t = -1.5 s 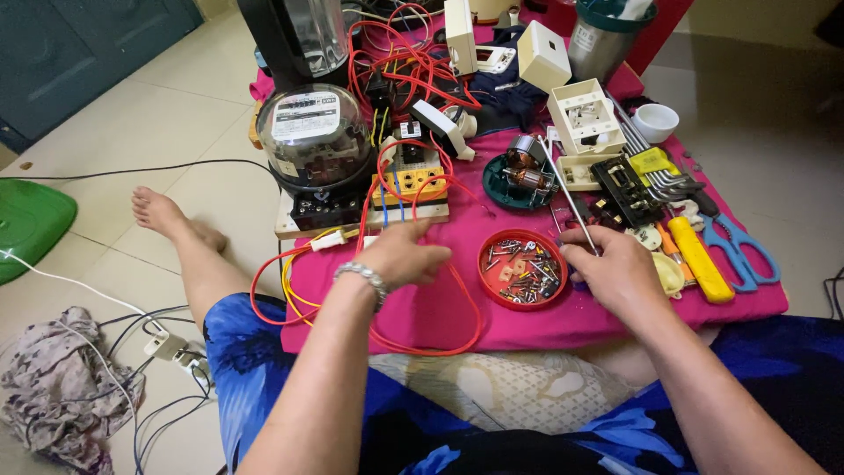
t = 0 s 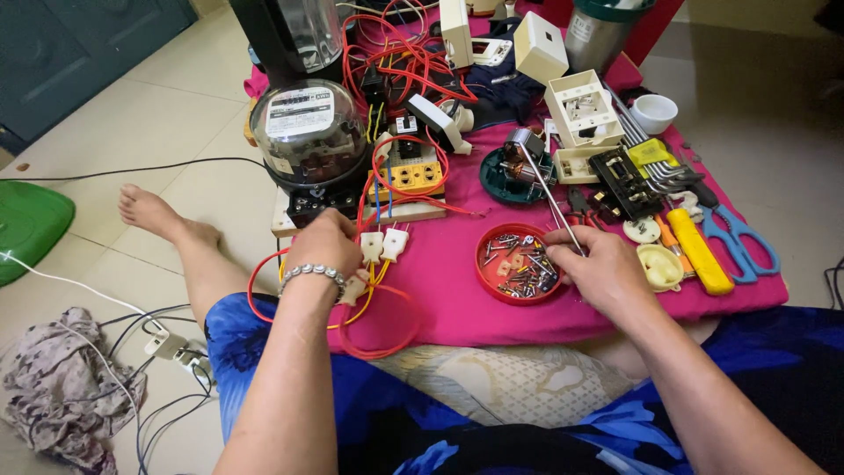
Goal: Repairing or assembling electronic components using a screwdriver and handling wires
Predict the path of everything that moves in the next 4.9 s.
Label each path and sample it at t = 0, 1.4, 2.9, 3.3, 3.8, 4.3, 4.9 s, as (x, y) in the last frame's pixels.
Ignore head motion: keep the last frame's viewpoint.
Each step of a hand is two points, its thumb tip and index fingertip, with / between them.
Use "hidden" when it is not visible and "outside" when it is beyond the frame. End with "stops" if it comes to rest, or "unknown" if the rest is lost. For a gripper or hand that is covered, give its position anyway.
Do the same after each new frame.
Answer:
long red-handled screwdriver: (575, 243) (552, 234) (537, 246) (537, 243) (550, 250) (563, 298) (553, 301)
white plug with red cord: (353, 286) (379, 274) (524, 222) (513, 217) (474, 215) (483, 218) (483, 217)
left hand: (353, 251)/(356, 238) (372, 256)/(368, 254) (443, 184)/(438, 163) (524, 235)/(517, 229) (479, 227)/(470, 220) stops
right hand: (556, 257)/(551, 244) (534, 254)/(530, 242) (498, 243)/(514, 242) (499, 253)/(507, 241) (533, 287)/(527, 254) (569, 331)/(560, 295) (563, 331)/(554, 297)

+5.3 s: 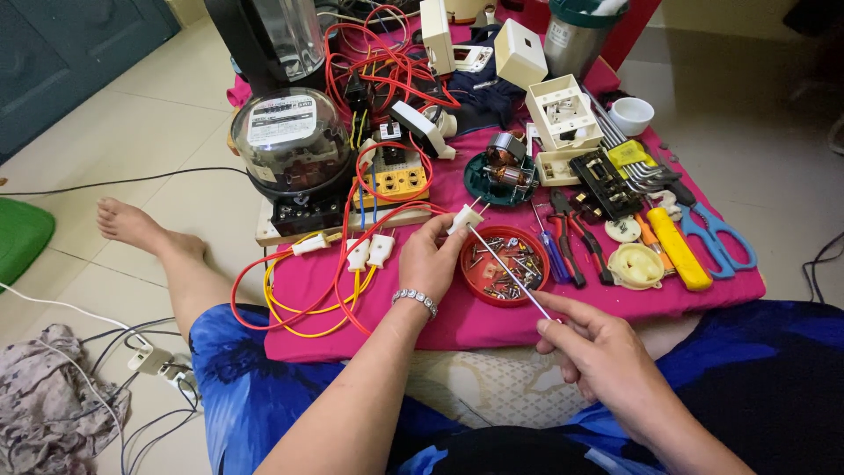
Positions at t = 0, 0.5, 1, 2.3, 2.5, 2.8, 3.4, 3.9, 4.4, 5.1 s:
long red-handled screwdriver: (534, 301) (534, 303) (534, 297) (536, 300) (535, 293) (540, 295) (544, 298) (556, 292) stops
right hand: (546, 328)/(536, 298) (554, 315)/(529, 296) (569, 306)/(559, 321) (539, 323)/(530, 293) (545, 315)/(537, 290) (549, 332)/(539, 292) (575, 312)/(547, 304) (569, 324)/(561, 288) (600, 299)/(566, 325) (598, 315)/(568, 305)

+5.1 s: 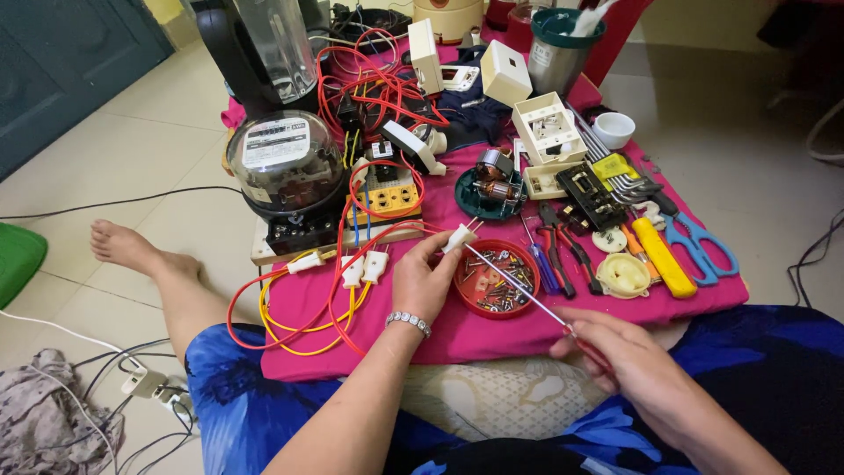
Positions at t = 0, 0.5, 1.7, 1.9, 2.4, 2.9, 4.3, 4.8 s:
right hand: (583, 325)/(554, 316) (564, 342)/(550, 306) (571, 336)/(561, 314) (564, 345)/(550, 325) (566, 343)/(554, 313) (577, 331)/(554, 322) (577, 340)/(566, 324) (577, 326)/(556, 306)

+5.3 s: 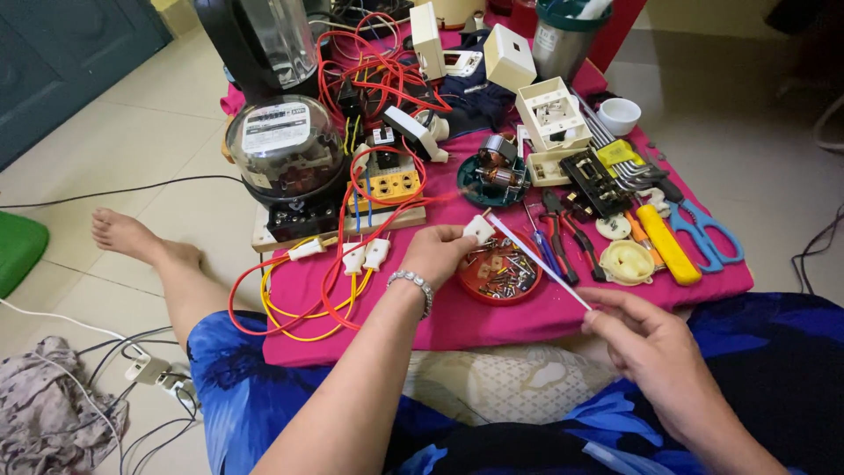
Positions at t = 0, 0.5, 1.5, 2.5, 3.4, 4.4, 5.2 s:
long red-handled screwdriver: (570, 290) (562, 303) (565, 235) stops
small orange screwdriver: (637, 230) (637, 230) (637, 230) (637, 230) (637, 230) (641, 215) (658, 227)
right hand: (593, 320)/(577, 298) (587, 329)/(575, 313) (563, 257)/(570, 234) (659, 266)/(659, 248) (655, 245)/(653, 234) (628, 239)/(641, 231) (692, 246)/(689, 247)

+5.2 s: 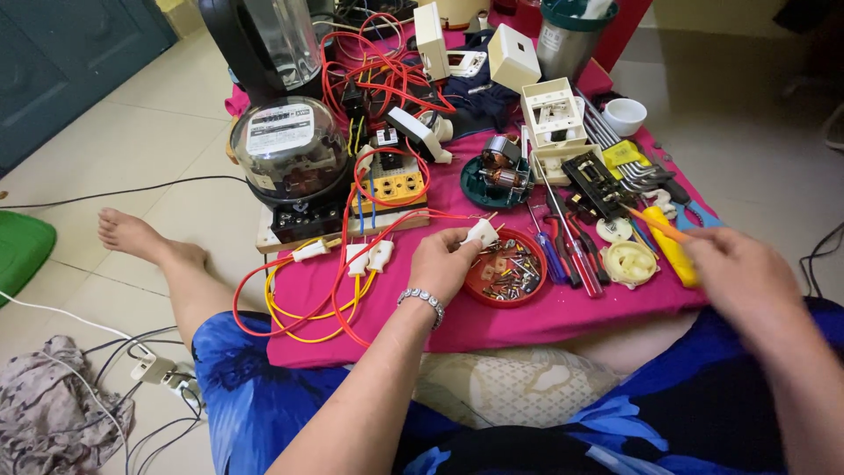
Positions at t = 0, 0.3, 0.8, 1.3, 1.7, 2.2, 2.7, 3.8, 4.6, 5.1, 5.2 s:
small orange screwdriver: (663, 226) (539, 261) (528, 264) (517, 264) (518, 266) (516, 263) (513, 263) (541, 267) (557, 238) (525, 215) (524, 216)
left hand: (475, 247)/(472, 237) (480, 247)/(472, 238) (481, 249)/(473, 240) (484, 251)/(478, 240) (483, 252)/(480, 242) (488, 254)/(483, 244) (492, 255)/(491, 244) (483, 250)/(477, 247) (459, 227)/(460, 218) (491, 237)/(487, 220) (485, 236)/(484, 222)
right hand: (698, 245)/(695, 245) (556, 278)/(551, 264) (537, 273)/(532, 266) (525, 273)/(522, 271) (522, 274)/(519, 270) (526, 277)/(510, 261) (519, 274)/(507, 259) (559, 281)/(545, 270) (537, 253)/(536, 258) (492, 224)/(503, 226) (493, 226)/(504, 227)

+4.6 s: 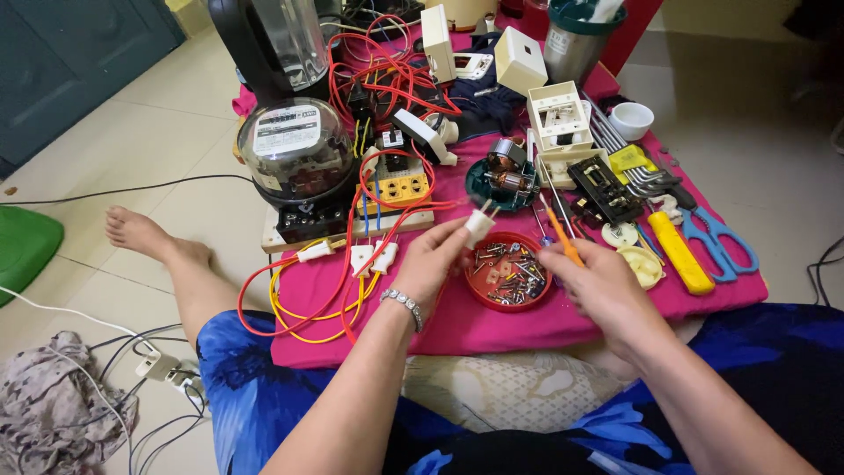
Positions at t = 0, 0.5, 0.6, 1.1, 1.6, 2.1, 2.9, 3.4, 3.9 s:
white plug with red cord: (477, 227) (501, 228) (501, 228) (471, 227) (428, 224) (446, 229) (445, 229) stops
small orange screwdriver: (564, 241) (532, 218) (532, 218) (544, 224) (609, 224) (572, 211) (482, 259) (484, 267) (458, 257)
white plug cover: hidden hidden hidden (517, 244) (581, 231) (554, 212) (535, 216) stops
left hand: (465, 229)/(466, 220) (498, 239)/(493, 222) (491, 238)/(490, 224) (460, 229)/(463, 228) (418, 227)/(429, 228) (440, 234)/(440, 225) (440, 232)/(446, 225) (441, 232)/(448, 225) (441, 224)/(447, 232)
right hand: (544, 256)/(543, 261) (500, 226)/(510, 228) (500, 229)/(510, 229) (520, 238)/(531, 232) (587, 243)/(597, 224) (550, 227)/(572, 201) (485, 274)/(468, 249) (477, 274)/(463, 248) (470, 267)/(444, 238)

